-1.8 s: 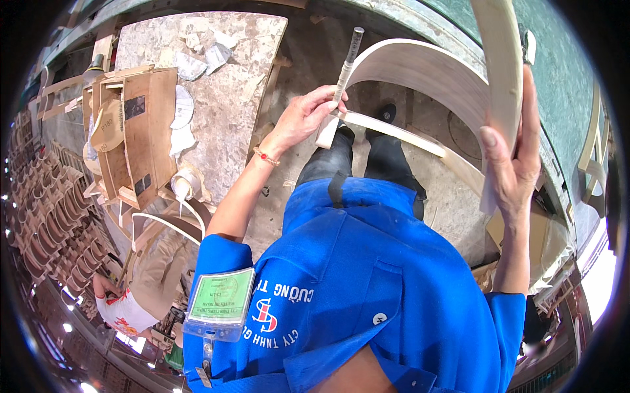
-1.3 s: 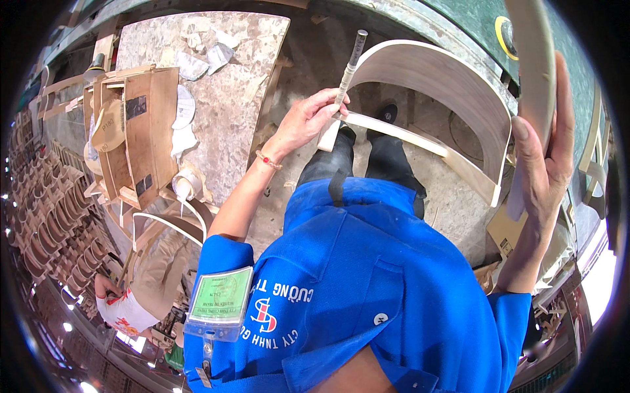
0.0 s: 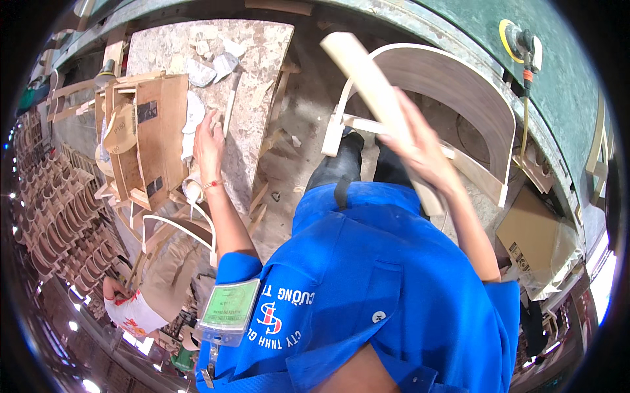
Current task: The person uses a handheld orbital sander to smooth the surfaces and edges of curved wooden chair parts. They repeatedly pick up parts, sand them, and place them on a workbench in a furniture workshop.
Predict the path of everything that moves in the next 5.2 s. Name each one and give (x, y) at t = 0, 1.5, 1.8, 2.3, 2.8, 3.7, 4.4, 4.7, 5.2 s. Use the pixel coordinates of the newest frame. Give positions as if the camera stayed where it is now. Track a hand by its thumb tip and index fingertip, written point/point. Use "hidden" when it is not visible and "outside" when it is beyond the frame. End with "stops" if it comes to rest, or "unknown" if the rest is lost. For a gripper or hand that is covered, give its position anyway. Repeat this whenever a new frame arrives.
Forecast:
long pale wooden stick: (384, 103) hidden hidden hidden hidden (212, 93) stops
curved wooden chair back frame: (448, 84) (460, 130) (495, 241) (502, 347) (589, 224) (588, 95) hidden hidden hidden
left hand: (218, 124)/(211, 112) (360, 122)/(351, 122) (426, 157)/(416, 156) (556, 241)/(557, 211) unknown
right hand: (379, 136)/(393, 91) (470, 180)/(464, 178) (454, 296)/(457, 284) (425, 379)/(433, 376) (547, 288)/(552, 280) (582, 132)/(584, 122) (503, 147)/(493, 140) (485, 117)/(472, 110) (399, 119)/(387, 121)

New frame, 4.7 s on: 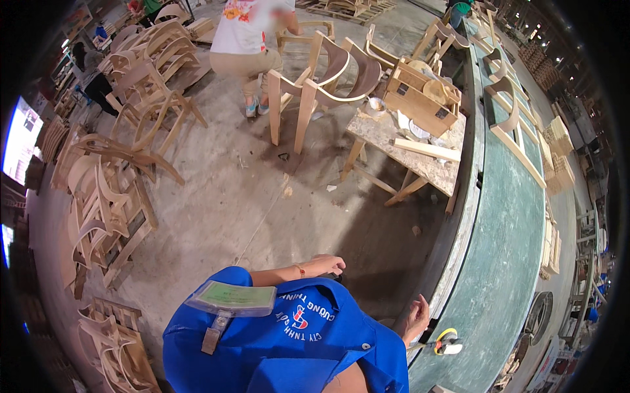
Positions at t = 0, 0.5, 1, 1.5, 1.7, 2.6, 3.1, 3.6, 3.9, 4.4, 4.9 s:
left hand: (341, 271)/(344, 266) (296, 238)/(296, 235) (255, 229)/(258, 232) (286, 148)/(287, 150) (322, 163)/(324, 164) (280, 131)/(280, 133) (260, 87)/(259, 88) (273, 78)/(273, 80) (270, 81)/(272, 83) (268, 82)/(269, 85) (266, 84)/(266, 86)
right hand: (417, 307)/(421, 295) (411, 247)/(411, 239) (375, 204)/(372, 198) (371, 210)/(371, 206) (384, 223)/(386, 217) (366, 167)/(364, 163) (322, 154)/(323, 151) (351, 103)/(354, 96) (365, 102)/(376, 91) (363, 105)/(375, 93) (362, 106)/(372, 95)

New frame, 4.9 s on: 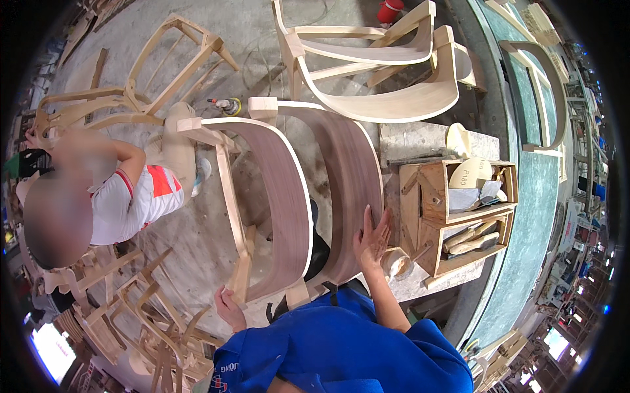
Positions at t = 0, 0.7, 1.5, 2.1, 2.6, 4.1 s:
curved wooden chair back frame: (290, 206) (278, 189) (275, 205) (283, 214) (272, 238) (277, 301)
left hand: (223, 293)/(222, 286) (225, 299)/(223, 288) (228, 292)/(231, 283) (232, 282)/(236, 272) (220, 292)/(226, 281) (190, 309)/(187, 289)
right hand: (362, 231)/(370, 206) (365, 230)/(372, 204) (369, 248)/(376, 229) (261, 275)/(257, 276) (244, 283)/(240, 282) (282, 326)/(280, 315)

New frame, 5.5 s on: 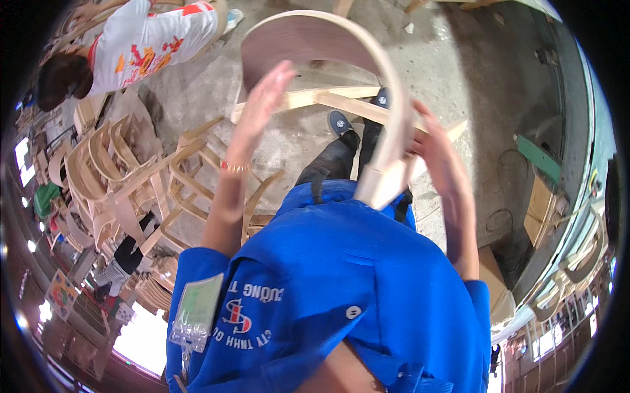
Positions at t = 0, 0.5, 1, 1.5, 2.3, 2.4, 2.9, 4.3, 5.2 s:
curved wooden chair back frame: (330, 41) (272, 66) (270, 61) (350, 53) (479, 122) (480, 125) (533, 154) (564, 130) (587, 135)
left hand: (283, 79)/(286, 67) (293, 112)/(301, 94) (290, 100)/(299, 87) (340, 123)/(350, 115) (363, 122)/(362, 106) (373, 116)/(369, 105) (487, 76)/(476, 84) (561, 70)/(550, 61) (556, 89)/(555, 73)
right hand: (429, 117)/(412, 104) (342, 122)/(322, 109) (344, 118)/(322, 99) (425, 160)/(425, 129) (510, 213)/(495, 201) (506, 210)/(490, 201) (519, 229)/(506, 215) (589, 186)/(593, 192) unknown

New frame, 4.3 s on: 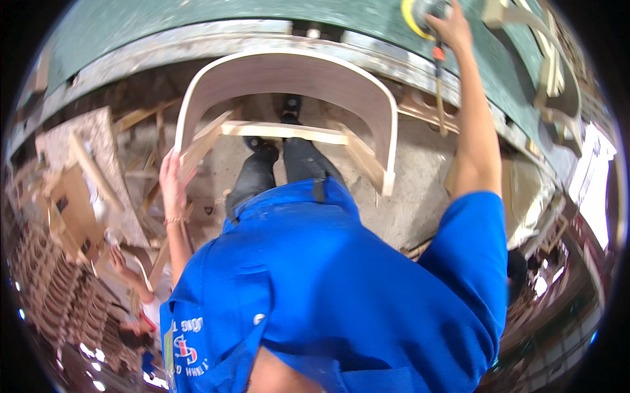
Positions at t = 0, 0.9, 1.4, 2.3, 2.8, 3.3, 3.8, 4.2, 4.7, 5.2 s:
curved wooden chair back frame: (290, 74) (240, 93) (239, 92) (241, 89) (239, 87) (245, 85) (250, 81) (248, 99) (242, 84) (234, 85)
orbital sander with yellow pad: (428, 14) (154, 149) (149, 153) (148, 147) (152, 154) (148, 139) (160, 152) (164, 136) (151, 149) (163, 140)
left hand: (174, 156)/(176, 149) (204, 157)/(187, 146) (203, 157)/(187, 146) (204, 158)/(188, 147) (204, 158)/(187, 146) (204, 157)/(188, 147) (203, 158)/(186, 147) (200, 157)/(185, 148) (204, 157)/(188, 146) (199, 158)/(184, 148)
right hand: (422, 15)/outside (193, 132)/(156, 119) (188, 134)/(150, 121) (186, 132)/(151, 119) (191, 138)/(153, 125) (187, 127)/(150, 117) (197, 132)/(160, 115) (171, 126)/(155, 123) (194, 134)/(157, 120) (204, 137)/(170, 127)

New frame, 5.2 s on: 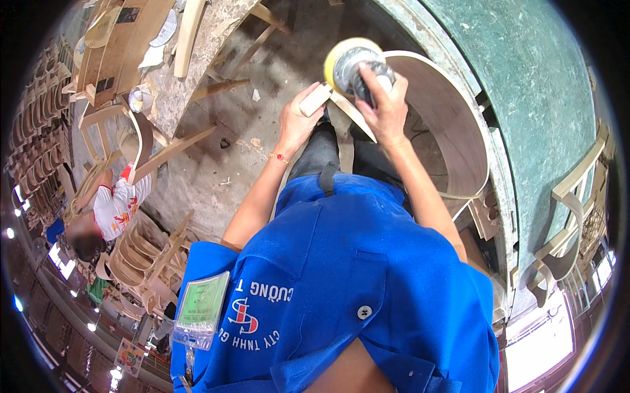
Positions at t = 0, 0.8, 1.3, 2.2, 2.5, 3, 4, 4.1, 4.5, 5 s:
long pale wooden stick: (189, 34) (189, 34) (189, 34) (322, 5) (453, 42) (431, 74) (501, 203) (498, 201) (479, 159) (427, 98)
metal chisel with taped grip: hidden hidden hidden (172, 36) (184, 37) (324, 58) (363, 48) (363, 48) (363, 55) (355, 60)
curved wooden chair back frame: (448, 106) (421, 110) (432, 103) (454, 92) stops
orbital sander with yellow pad: (358, 71) (422, 71) (522, 94) (522, 102) stops
left hand: (325, 106)/(318, 84) (333, 95)/(328, 80) (323, 87)/(328, 78) (225, 56)/(232, 48) (189, 48)/(185, 45) (306, 76)/(324, 87) (341, 75)/(350, 76) (340, 75)/(350, 77) (337, 79)/(347, 80) (332, 82)/(342, 82)
right hand: (360, 100)/(362, 67) (433, 84)/(444, 40) (522, 94)/(542, 88) (266, 26)/(297, 7) (424, 59)/(442, 58) (401, 93)/(386, 67) (460, 189)/(491, 181) (458, 188)/(488, 181) (426, 175)/(480, 160) (400, 184)/(440, 135)

